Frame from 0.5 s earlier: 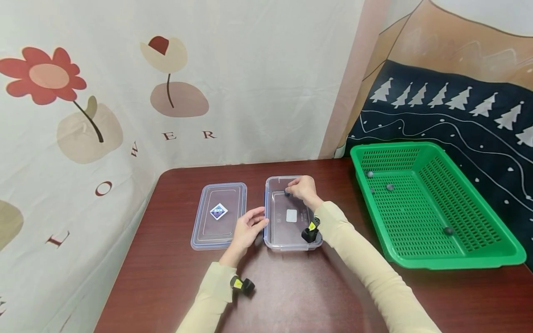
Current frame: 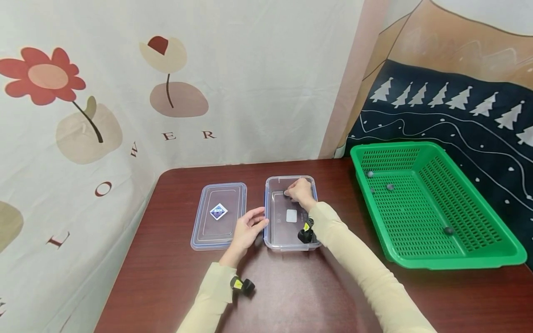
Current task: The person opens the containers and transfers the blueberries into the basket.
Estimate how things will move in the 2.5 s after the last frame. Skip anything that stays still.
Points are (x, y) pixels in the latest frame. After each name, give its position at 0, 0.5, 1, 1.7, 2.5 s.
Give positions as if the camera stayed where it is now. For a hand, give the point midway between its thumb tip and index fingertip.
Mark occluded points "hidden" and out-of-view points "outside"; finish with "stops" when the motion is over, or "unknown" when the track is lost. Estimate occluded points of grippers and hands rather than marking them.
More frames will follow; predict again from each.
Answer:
blueberry: (286, 195) (284, 196) (283, 196) (286, 183) (319, 164)
right hand: (279, 193) (276, 194) (276, 195) (280, 183) (312, 163)

